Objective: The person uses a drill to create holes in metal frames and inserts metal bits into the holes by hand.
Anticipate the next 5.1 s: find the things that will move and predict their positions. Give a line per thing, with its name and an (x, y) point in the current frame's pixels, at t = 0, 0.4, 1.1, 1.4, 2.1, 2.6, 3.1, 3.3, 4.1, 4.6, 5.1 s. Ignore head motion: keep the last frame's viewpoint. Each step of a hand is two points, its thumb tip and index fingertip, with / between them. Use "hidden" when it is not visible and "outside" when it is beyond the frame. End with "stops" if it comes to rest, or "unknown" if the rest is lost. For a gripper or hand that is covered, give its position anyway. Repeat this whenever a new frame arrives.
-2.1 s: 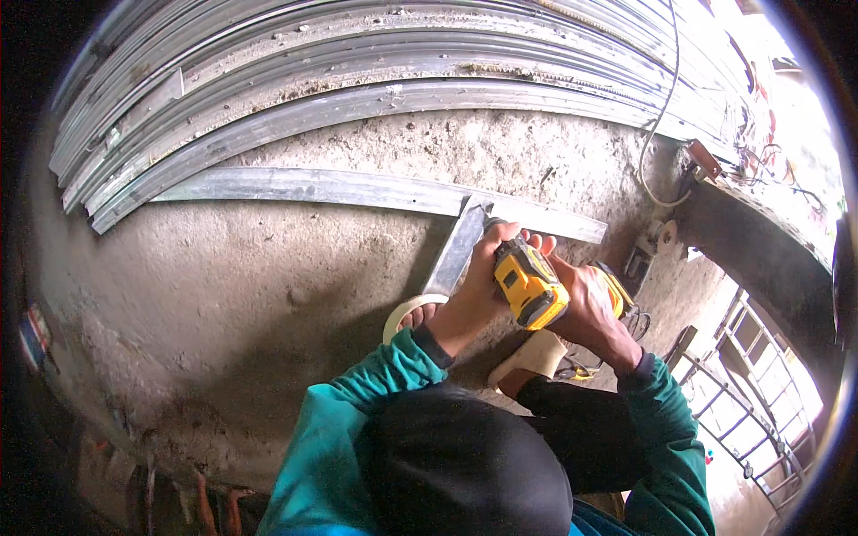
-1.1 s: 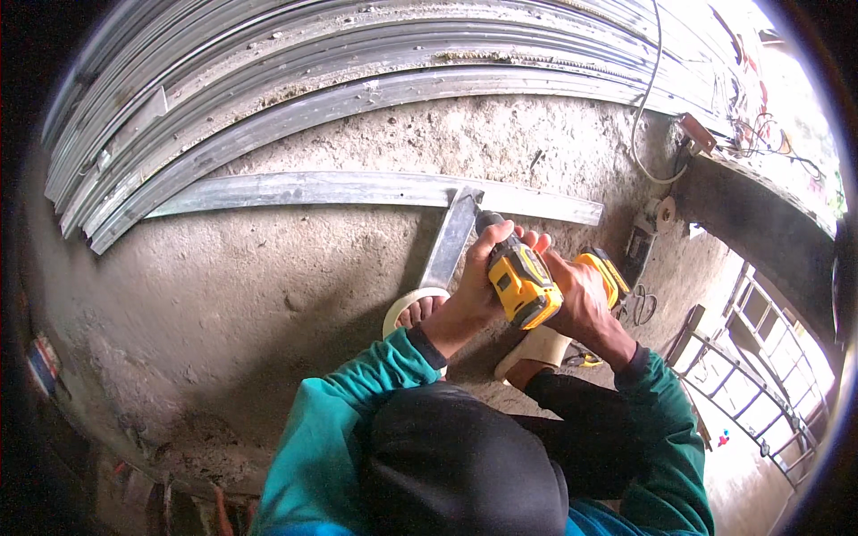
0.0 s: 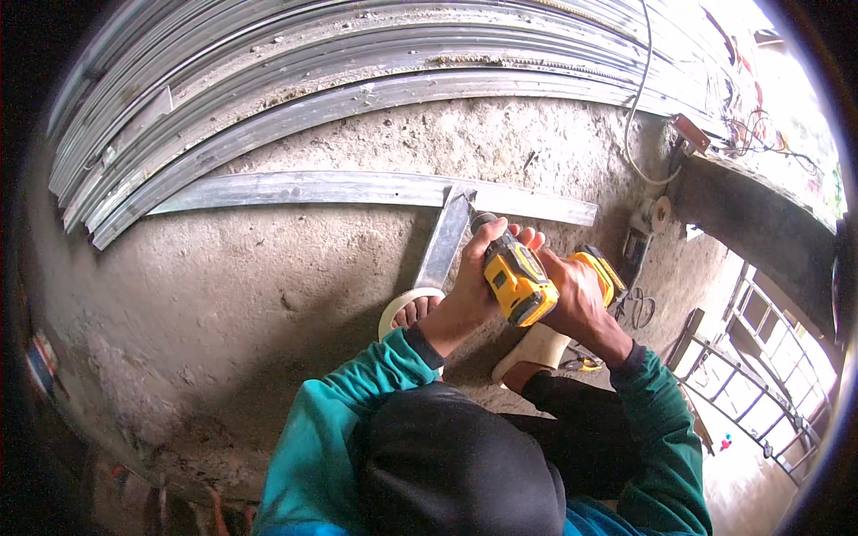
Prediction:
yellow cordless drill: (521, 279) (522, 283) (568, 303) (563, 310) (556, 317) (564, 316) (516, 325) (555, 339) (562, 293) (555, 352) (555, 362)
left hand: (498, 216)/(515, 227) (500, 221)/(517, 233) (522, 255)/(547, 266) (537, 282)/(556, 280) (463, 204)/(468, 211) (471, 211)/(478, 216) (455, 220)/(483, 232) (552, 293)/(558, 271) (556, 233)/(565, 234) (587, 282)/(572, 301) (586, 308)/(574, 316)
right hand: (531, 284)/(533, 255) (532, 283)/(537, 260) (553, 341)/(559, 298) (537, 346)/(544, 314) (549, 316)/(536, 305) (560, 319)/(545, 306) (529, 312)/(516, 303) (553, 329)/(540, 314) (539, 313)/(550, 285) (534, 337)/(538, 307) (539, 341)/(546, 324)

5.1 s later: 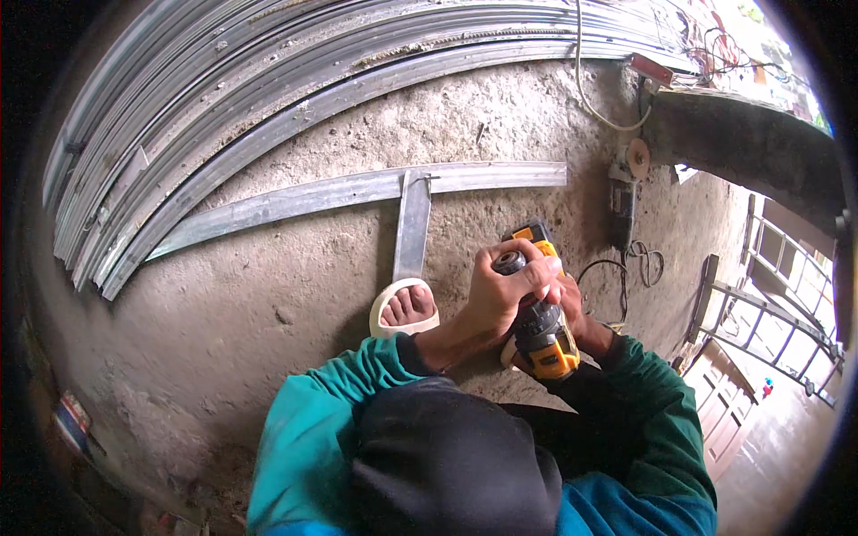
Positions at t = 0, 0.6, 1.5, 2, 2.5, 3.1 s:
yellow cordless drill: (542, 328) (540, 293) (540, 316) (532, 260) (521, 274) (610, 296)
metal drill bit: (428, 177) (428, 177) (428, 177) (398, 181) (369, 185) (460, 213)
left hand: (554, 260)/(544, 273) (583, 341)/(567, 337) (439, 231)/(460, 236) (440, 180)/(440, 163) (361, 188)/(366, 177) (474, 229)/(490, 217)
right hand: (527, 311)/(529, 291) (530, 317)/(529, 286) (527, 333)/(524, 298) (515, 313)/(528, 263) (526, 325)/(524, 267) (616, 331)/(588, 272)

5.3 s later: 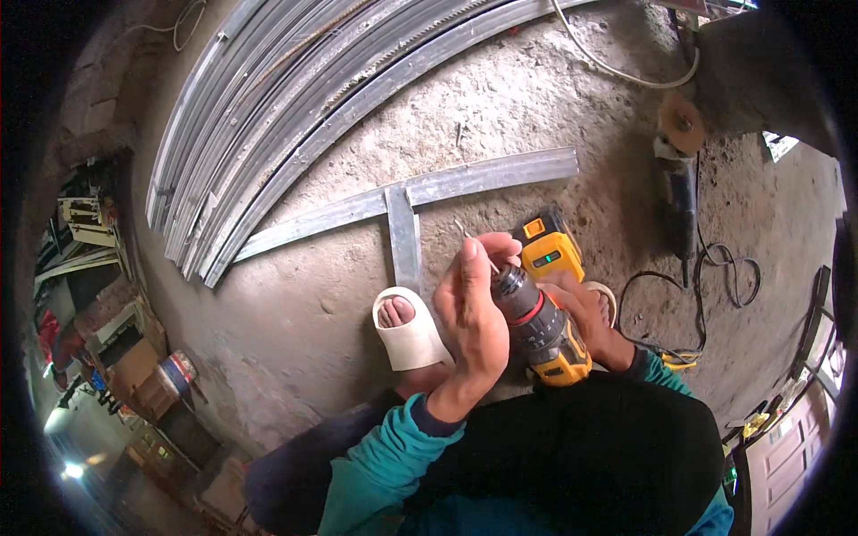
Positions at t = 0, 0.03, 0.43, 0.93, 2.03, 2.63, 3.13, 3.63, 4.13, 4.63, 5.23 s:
yellow cordless drill: (544, 332) (544, 332) (552, 333) (553, 318) (577, 335) stops
metal drill bit: (476, 247) (472, 244) (476, 235) (468, 226) (481, 232) (493, 239) (492, 243) (492, 247) (502, 252) stops
left hand: (464, 239)/(506, 240) (460, 240)/(505, 241) (473, 238)/(517, 240) (455, 229)/(508, 230) (480, 250)/(524, 248) (494, 257)/(539, 258) (492, 262)/(539, 259) (496, 266)/(540, 263) (491, 266)/(543, 260) (493, 266)/(542, 270) (493, 257)/(536, 247)
right hand: (539, 328)/(535, 284) (539, 327)/(535, 284) (544, 323)/(538, 282) (549, 331)/(566, 288) (551, 317)/(546, 290) (554, 324)/(550, 292) (555, 324)/(551, 291) (553, 324)/(550, 295) (555, 322)/(550, 287) stops

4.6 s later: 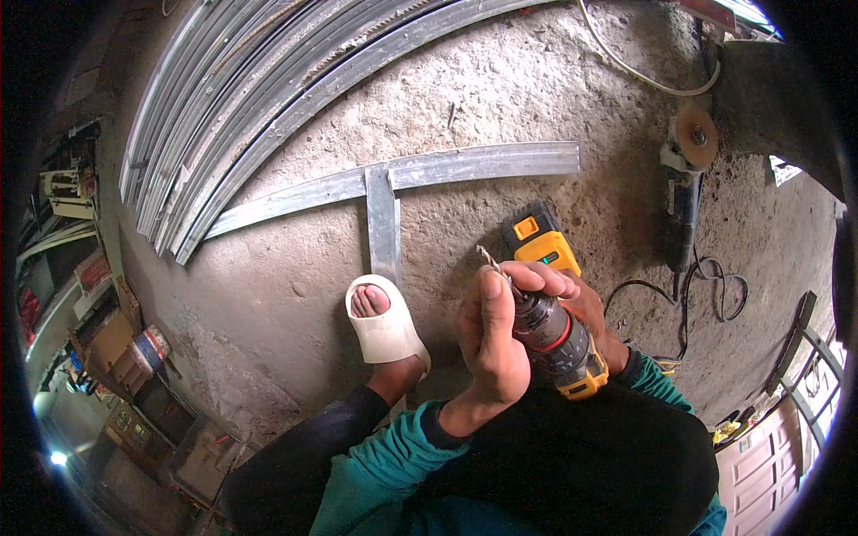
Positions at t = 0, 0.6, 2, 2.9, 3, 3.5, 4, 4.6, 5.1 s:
yellow cordless drill: (563, 348) (561, 344) (563, 336) (564, 344) (565, 345) (544, 348) (545, 351) (526, 346) (509, 349)
metal drill bit: (496, 267) (499, 262) (501, 243) (505, 246) (506, 248) (461, 260) (467, 266) (449, 252) (421, 260)
left hand: (483, 275)/(535, 281) (483, 265)/(532, 255) (495, 259)/(525, 248) (571, 284)/(572, 268) (590, 283)/(576, 288) (540, 264)/(534, 289) (551, 276)/(544, 305) (522, 266)/(514, 291) (490, 264)/(487, 288)
right hand: (538, 326)/(538, 286) (537, 326)/(537, 289) (536, 322)/(533, 285) (543, 328)/(543, 293) (538, 320)/(536, 293) (526, 326)/(523, 294) (529, 325)/(535, 302) (515, 322)/(513, 295) (506, 325)/(502, 300)

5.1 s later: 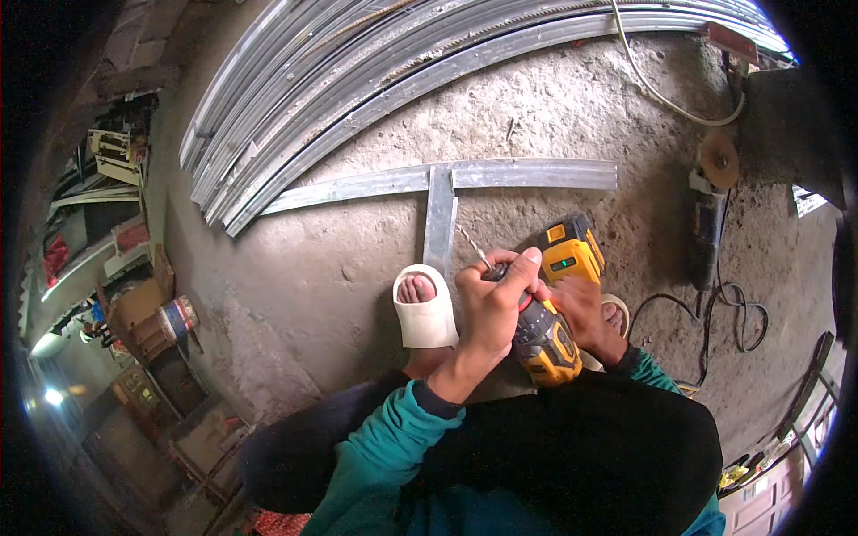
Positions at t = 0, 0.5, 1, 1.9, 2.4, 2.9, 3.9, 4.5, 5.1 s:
yellow cordless drill: (543, 336) (545, 330) (540, 338) (521, 331) (508, 336) (568, 291) (505, 208) (506, 208) (477, 204)
metal drill bit: (475, 247) (493, 236) (476, 259) (455, 255) (437, 270) (482, 216) (455, 179) (460, 177) (439, 179)
left hand: (535, 250)/(531, 273) (538, 237)/(535, 272) (521, 253)/(516, 281) (479, 244)/(483, 222) (478, 250)/(486, 272) (365, 300)/(370, 290) (483, 267)/(469, 229) stops
right hand: (541, 320)/(541, 295) (542, 307)/(538, 280) (537, 316)/(531, 290) (529, 312)/(518, 283) (526, 314)/(516, 296) (565, 316)/(569, 280) (516, 236)/(510, 216) (508, 243)/(508, 205) (478, 231)/(482, 195)

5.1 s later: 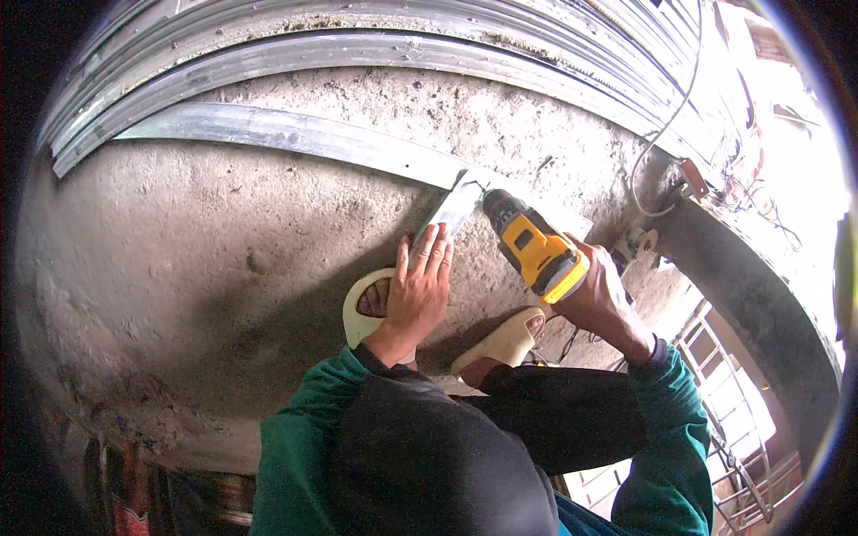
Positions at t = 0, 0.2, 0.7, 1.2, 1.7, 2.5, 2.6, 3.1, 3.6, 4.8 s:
right hand: (538, 278)/(544, 241) (529, 285)/(547, 252) (528, 287)/(550, 258) (528, 287)/(547, 256) (525, 287)/(548, 259) (526, 282)/(549, 259) (527, 283)/(550, 258) (527, 278)/(549, 256) stops

